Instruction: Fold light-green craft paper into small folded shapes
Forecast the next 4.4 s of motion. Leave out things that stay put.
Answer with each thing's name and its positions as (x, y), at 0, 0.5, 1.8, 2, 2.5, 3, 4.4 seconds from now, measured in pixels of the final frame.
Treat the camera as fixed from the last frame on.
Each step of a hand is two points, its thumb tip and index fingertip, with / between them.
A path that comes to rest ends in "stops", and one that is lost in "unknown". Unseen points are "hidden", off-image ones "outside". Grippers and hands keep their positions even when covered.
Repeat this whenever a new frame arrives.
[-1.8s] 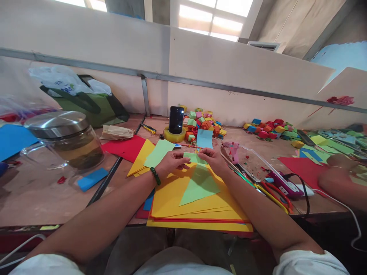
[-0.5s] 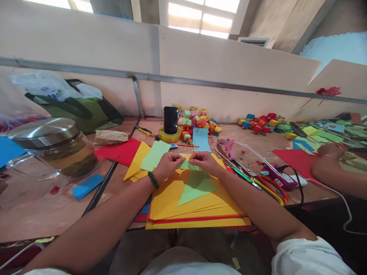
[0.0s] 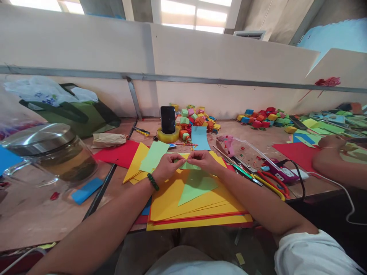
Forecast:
light-green folded paper: (187, 163) (187, 162) (186, 157) (186, 157) (186, 154) (186, 156) (183, 158)
left hand: (187, 160)/(185, 164) (185, 157)/(181, 161) (184, 152)/(180, 159) (185, 155)/(179, 160) (185, 156)/(178, 161) (186, 158)/(183, 155) (186, 162)/(186, 156)
right hand: (186, 161)/(190, 163) (193, 159)/(194, 160) (190, 155)/(194, 158) (188, 159)/(188, 154) (189, 160)/(188, 149) (188, 161)/(186, 150) (188, 161)/(187, 152)

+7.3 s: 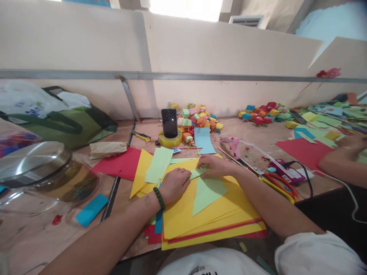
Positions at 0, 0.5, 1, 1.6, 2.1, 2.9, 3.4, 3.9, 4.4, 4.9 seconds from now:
light-green folded paper: (197, 173) (195, 167) (191, 174) (189, 174) (187, 171) (192, 174) (193, 180) (193, 182) (195, 178) (192, 171)
left hand: (189, 178)/(189, 181) (184, 170)/(187, 170) (195, 171)/(196, 177) (195, 174)/(194, 176) (191, 171)/(189, 176) (190, 171)/(193, 170) (189, 168)/(188, 180) (191, 174)/(190, 184) (190, 170)/(187, 183) (188, 166)/(181, 155)
right hand: (202, 175)/(198, 169) (198, 162)/(197, 156) (194, 166)/(194, 153) (190, 171)/(198, 166) (193, 175)/(189, 157) (197, 168)/(193, 167) (204, 172)/(197, 176) (194, 171)/(195, 175) (198, 165)/(200, 169) (196, 165)/(193, 156)

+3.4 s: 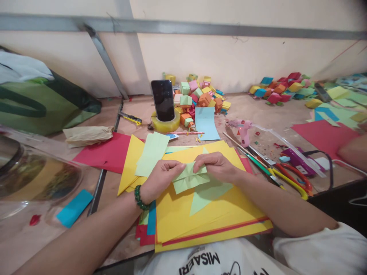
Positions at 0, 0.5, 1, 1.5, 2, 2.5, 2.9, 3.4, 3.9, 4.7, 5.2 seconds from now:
light-green folded paper: (191, 176) (192, 179) (195, 175) (191, 165) (186, 160) (187, 158) (190, 152) (189, 151) (188, 153) (190, 157) (194, 165)
left hand: (187, 163)/(185, 176) (189, 170)/(188, 182) (188, 166)/(184, 181) (186, 161)/(178, 143) (186, 164)/(181, 151) (182, 159)/(180, 156) (187, 165)/(184, 157) (187, 160)/(180, 161) (189, 162)/(182, 156) (192, 168)/(186, 171) (190, 169)/(189, 157)
right hand: (205, 167)/(196, 172) (193, 166)/(194, 169) (198, 159)/(201, 161) (196, 159)/(192, 145) (195, 162)/(195, 144) (197, 166)/(193, 163) (198, 159)/(198, 156) (195, 156)/(203, 153) (195, 155)/(200, 137) (196, 164)/(195, 145) (203, 162)/(194, 149)

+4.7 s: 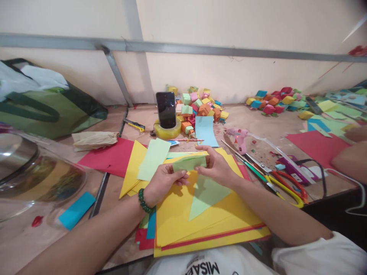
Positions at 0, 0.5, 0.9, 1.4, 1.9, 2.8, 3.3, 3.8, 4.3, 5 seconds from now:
light-green folded paper: (190, 162) (194, 169) (185, 171) (187, 173) (190, 172) (191, 179) (194, 178) (192, 167) (187, 165) (189, 161)
left hand: (192, 172)/(186, 176) (190, 173)/(189, 162) (188, 168)/(185, 174) (186, 173)/(188, 169) (188, 170)/(190, 167) (188, 173)/(185, 186) (189, 171)/(193, 179) (192, 173)/(189, 162) (185, 165)/(183, 163) (188, 170)/(187, 166)
right hand: (196, 169)/(195, 151) (202, 167)/(194, 155) (194, 168)/(195, 148) (198, 172)/(192, 171) (196, 165)/(191, 164) (190, 171)/(192, 174) (196, 165)/(198, 167) (199, 153)/(200, 157) (199, 168)/(192, 165) (197, 168)/(196, 164)

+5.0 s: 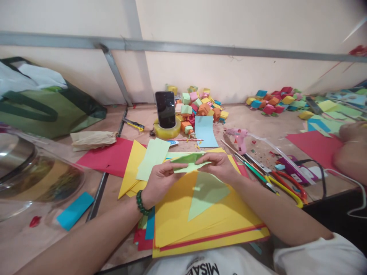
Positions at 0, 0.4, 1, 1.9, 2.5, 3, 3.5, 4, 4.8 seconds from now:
light-green folded paper: (189, 162) (187, 160) (186, 159) (188, 162) (190, 163) (183, 160) (187, 167) (190, 164) (193, 173)
left hand: (188, 171)/(186, 166) (188, 169)/(187, 166) (186, 165)/(177, 163) (190, 169)/(183, 156) (179, 160)/(183, 157) (181, 160)/(185, 163) (189, 170)/(182, 171) (184, 165)/(178, 167) (183, 169)/(182, 168)
right hand: (196, 169)/(195, 165) (195, 167)/(193, 166) (192, 164)/(198, 160) (191, 166)/(196, 142) (195, 167)/(198, 142) (197, 165)/(198, 161) (194, 165)/(195, 163) (211, 156)/(214, 157) (195, 168)/(190, 156)

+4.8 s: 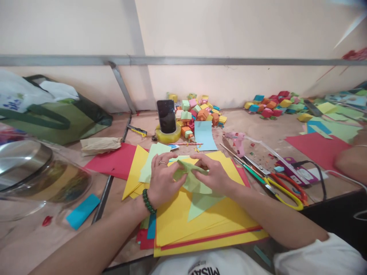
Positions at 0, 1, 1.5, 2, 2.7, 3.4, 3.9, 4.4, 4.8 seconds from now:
light-green folded paper: (192, 175) (190, 161) (185, 187) (184, 189) (186, 190) (187, 195) (190, 203) (192, 203) (189, 192)
left hand: (183, 171)/(182, 171) (185, 164)/(188, 163) (186, 185)/(185, 187) (183, 181)/(178, 187) (180, 182)/(181, 181) (184, 183)/(186, 178) (184, 186)/(188, 189) (186, 186)/(181, 195) (185, 175)/(186, 182)
right hand: (194, 170)/(189, 159) (194, 162)/(196, 154) (194, 175)/(192, 171) (196, 176)/(191, 175) (199, 174)/(189, 177) (192, 180)/(186, 164) (192, 181)/(183, 167) (192, 177)/(191, 160) (189, 177)/(192, 175)

